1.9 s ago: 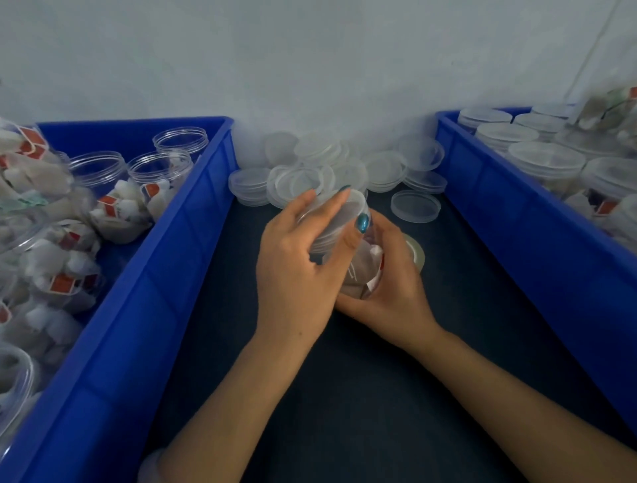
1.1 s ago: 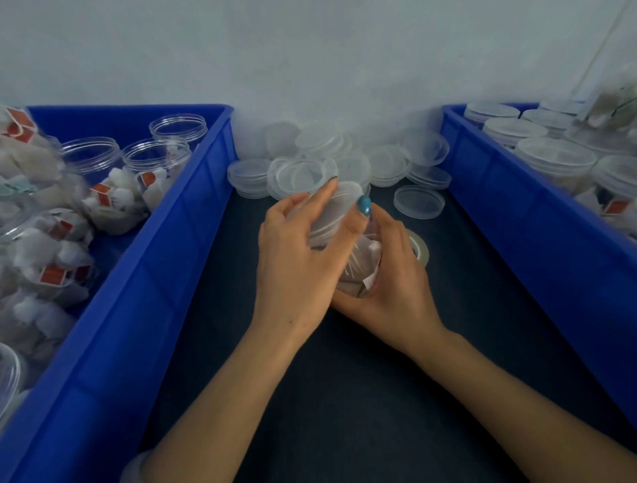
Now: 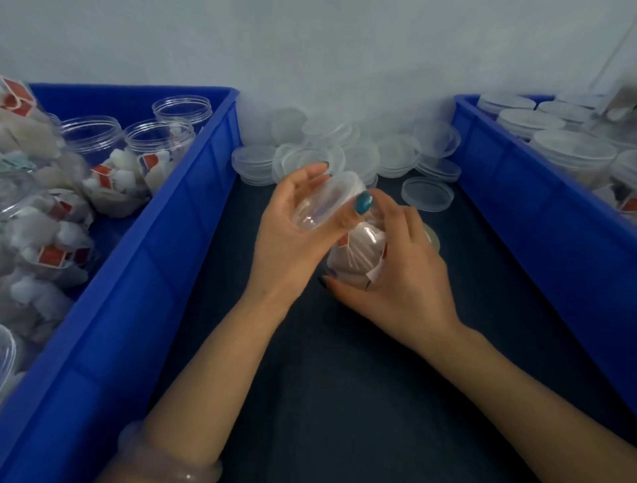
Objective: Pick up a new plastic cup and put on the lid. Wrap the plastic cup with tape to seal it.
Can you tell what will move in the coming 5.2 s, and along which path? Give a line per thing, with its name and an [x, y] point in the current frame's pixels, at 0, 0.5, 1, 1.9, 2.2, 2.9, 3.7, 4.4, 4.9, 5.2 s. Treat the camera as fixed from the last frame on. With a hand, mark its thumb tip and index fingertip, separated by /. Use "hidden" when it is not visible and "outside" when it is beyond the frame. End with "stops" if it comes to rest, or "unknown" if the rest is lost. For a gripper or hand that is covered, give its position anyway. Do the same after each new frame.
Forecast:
clear plastic cup of tea bags: [355, 247] [355, 272] [346, 266] hidden hidden hidden [364, 270] [364, 270] [349, 263] [344, 263]
translucent plastic lid: [328, 199] [331, 209] [338, 210] [318, 198] [318, 198] [318, 198] [318, 198] [318, 198] [350, 210] [347, 212]
roll of clear tape: [428, 239] [428, 239] [428, 239] [440, 196] [442, 190] [457, 178] [483, 192] [469, 198] stops
left hand: [368, 206]/[331, 167] [357, 206]/[347, 174] [378, 217]/[346, 181] [380, 219]/[388, 162] [391, 219]/[400, 175] [401, 207]/[394, 202] [365, 233]/[335, 253] [306, 243]/[286, 260] [352, 243]/[319, 182] [296, 196]/[317, 190]
right hand: [323, 284]/[365, 191] [340, 308]/[336, 236] [378, 299]/[380, 245] [408, 219]/[411, 240] [425, 210]/[412, 226] [425, 209]/[423, 215] [431, 227]/[458, 231] [422, 213]/[451, 223] [420, 214]/[444, 219] [421, 214]/[442, 219]

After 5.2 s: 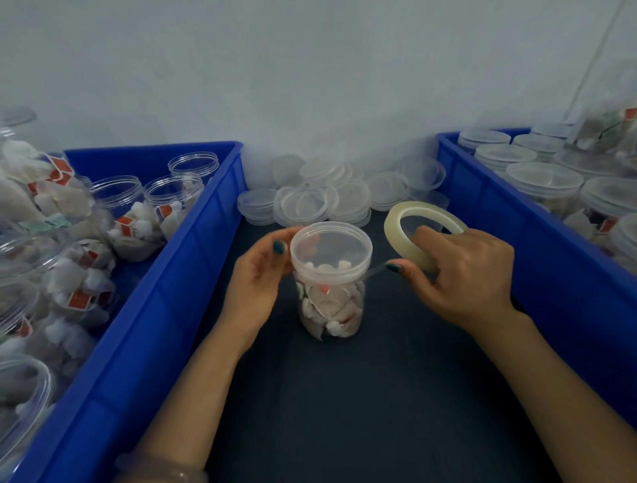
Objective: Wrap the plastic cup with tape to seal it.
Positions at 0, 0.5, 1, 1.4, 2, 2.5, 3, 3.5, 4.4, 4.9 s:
clear plastic cup of tea bags: [331, 296] [347, 303] [345, 302] [342, 301] [341, 300] [354, 309] [354, 304] [357, 298] [358, 303] [345, 297]
translucent plastic lid: [331, 250] [352, 248] [351, 252] [348, 248] [349, 247] [353, 242] [355, 243] [365, 247] [363, 240] [351, 242]
roll of clear tape: [427, 236] [423, 238] [412, 229] [409, 235] [410, 239] [411, 228] [411, 228] [417, 224] [415, 226] [407, 229]
left hand: [287, 238]/[307, 231] [403, 272]/[357, 213] [380, 288]/[373, 213] [384, 268]/[377, 230] [379, 271]/[363, 220] [376, 269]/[371, 207] [403, 261]/[377, 218] [396, 279]/[393, 224] [404, 251]/[351, 206] [377, 273]/[349, 210]
right hand: [397, 249]/[423, 251] [399, 245]/[420, 252] [387, 248]/[420, 259] [385, 248]/[403, 265] [399, 249]/[411, 263] [396, 247]/[415, 266] [401, 246]/[415, 269] [401, 243]/[421, 258] [399, 246]/[414, 257] [395, 250]/[416, 260]

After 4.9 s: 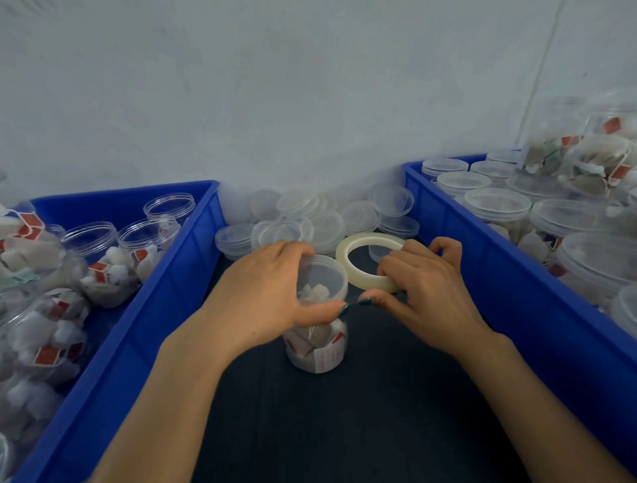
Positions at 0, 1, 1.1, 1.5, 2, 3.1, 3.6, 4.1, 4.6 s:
clear plastic cup of tea bags: [317, 334] [318, 338] [316, 338] [322, 339] [315, 334] [324, 343] [321, 343] [339, 361] [341, 342]
translucent plastic lid: [318, 279] [323, 284] [321, 285] [331, 282] [325, 279] [331, 281] [329, 277] [346, 291] [338, 293]
roll of clear tape: [373, 261] [376, 268] [375, 265] [373, 263] [366, 259] [368, 262] [362, 260] [370, 226] [387, 288]
left hand: [345, 307]/[319, 245] [356, 315]/[357, 264] [349, 315]/[357, 267] [379, 301]/[359, 277] [350, 300]/[362, 261] [367, 294]/[339, 258] [356, 284]/[339, 260] [376, 300]/[358, 273] [335, 276]/[346, 270]
right hand: [361, 283]/[386, 290] [364, 289]/[377, 292] [364, 287]/[378, 291] [359, 285]/[374, 286] [360, 280]/[361, 288] [373, 278]/[356, 286] [365, 276]/[353, 279] [368, 238]/[366, 251] [373, 300]/[357, 282]

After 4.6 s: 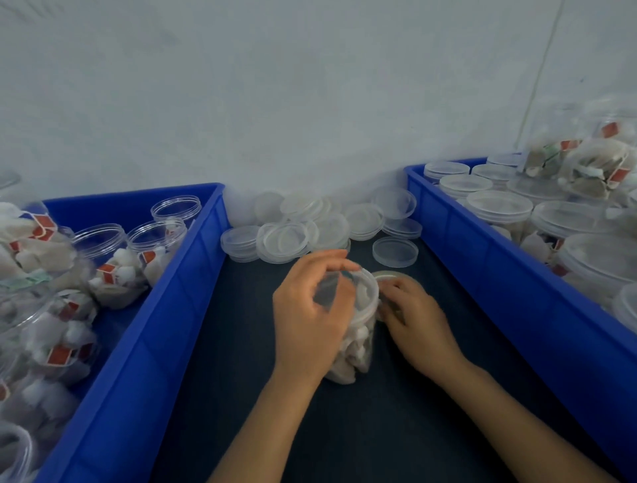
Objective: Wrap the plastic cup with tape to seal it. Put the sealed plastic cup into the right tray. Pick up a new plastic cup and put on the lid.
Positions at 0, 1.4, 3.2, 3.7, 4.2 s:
clear plastic cup of tea bags: [351, 341] [589, 141] hidden hidden hidden
roll of clear tape: [390, 289] [397, 302] stops
left hand: [345, 276]/[355, 270] [315, 292]/[343, 294] unknown
right hand: [379, 300]/[363, 283] [571, 162]/outside unknown

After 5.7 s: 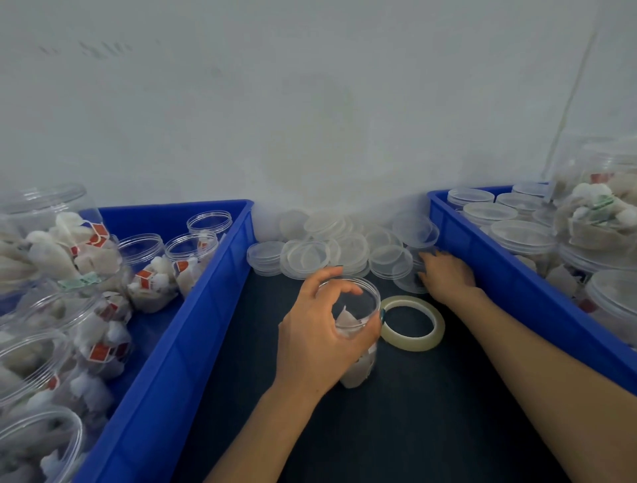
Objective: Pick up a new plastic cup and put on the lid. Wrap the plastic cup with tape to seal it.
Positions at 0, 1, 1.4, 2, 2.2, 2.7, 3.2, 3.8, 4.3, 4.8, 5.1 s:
roll of clear tape: [411, 323] [411, 323] [411, 323] [411, 323] [411, 323] [411, 323] [411, 323] [411, 323] [407, 314] [397, 288] [398, 291]
clear plastic cup of tea bags: [354, 336] [353, 344] [356, 350] [359, 348] [365, 355] [370, 330] [359, 342] [360, 351] [354, 346] [359, 355] [359, 355]
translucent plastic lid: hidden [344, 294] [349, 303] [356, 306] [359, 299] [351, 292] [347, 291] [335, 308] [349, 300] stops
left hand: [382, 318]/[362, 293] [381, 320]/[329, 258] [379, 326]/[325, 281] [383, 329]/[342, 298] [357, 314]/[342, 290] [355, 305]/[334, 265] [336, 293]/[322, 266] [360, 313]/[337, 272] [365, 313]/[348, 274] [359, 310]/[350, 291] [359, 310]/[346, 307]
right hand: [423, 269]/[425, 261] [373, 318]/[353, 295] [336, 367]/[368, 272] [334, 364]/[356, 292] [352, 356]/[354, 298] [332, 340]/[357, 278] [335, 340]/[352, 286] [352, 368]/[345, 287] [406, 333]/[405, 327] [385, 313]/[381, 300] [380, 315]/[379, 300]

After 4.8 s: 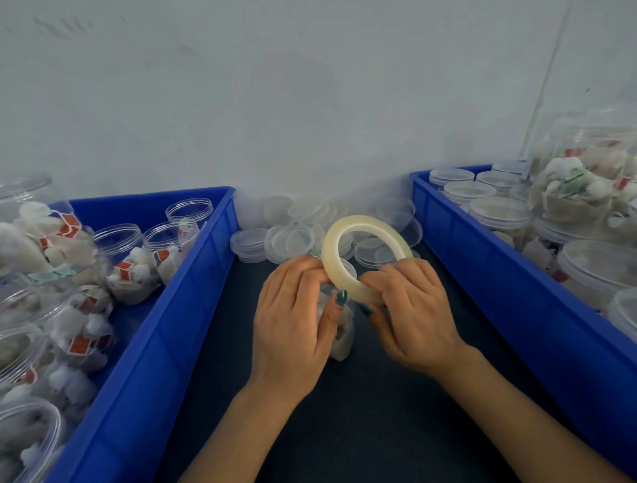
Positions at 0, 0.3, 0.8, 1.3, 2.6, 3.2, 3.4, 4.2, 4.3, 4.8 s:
roll of clear tape: [367, 259] [368, 261] [364, 265] [360, 264] [399, 259] [393, 260] stops
translucent plastic lid: [326, 279] [326, 279] [326, 279] [326, 279] [326, 279] [326, 279] [327, 283] [328, 279] [331, 278] [351, 278]
left hand: [340, 289]/[332, 272] [340, 288]/[328, 287] [329, 283]/[322, 286] [342, 294]/[308, 305] [291, 328]/[278, 334] [287, 304]/[270, 311] [335, 331]/[294, 268] [331, 304]/[304, 252] [315, 293]/[300, 251] [387, 284]/[336, 255]
right hand: [365, 291]/[362, 278] [361, 293]/[360, 279] [361, 295]/[358, 281] [356, 294]/[350, 278] [392, 275]/[412, 276] [384, 273]/[402, 273] [387, 272]/[403, 272] [391, 268]/[403, 272] stops

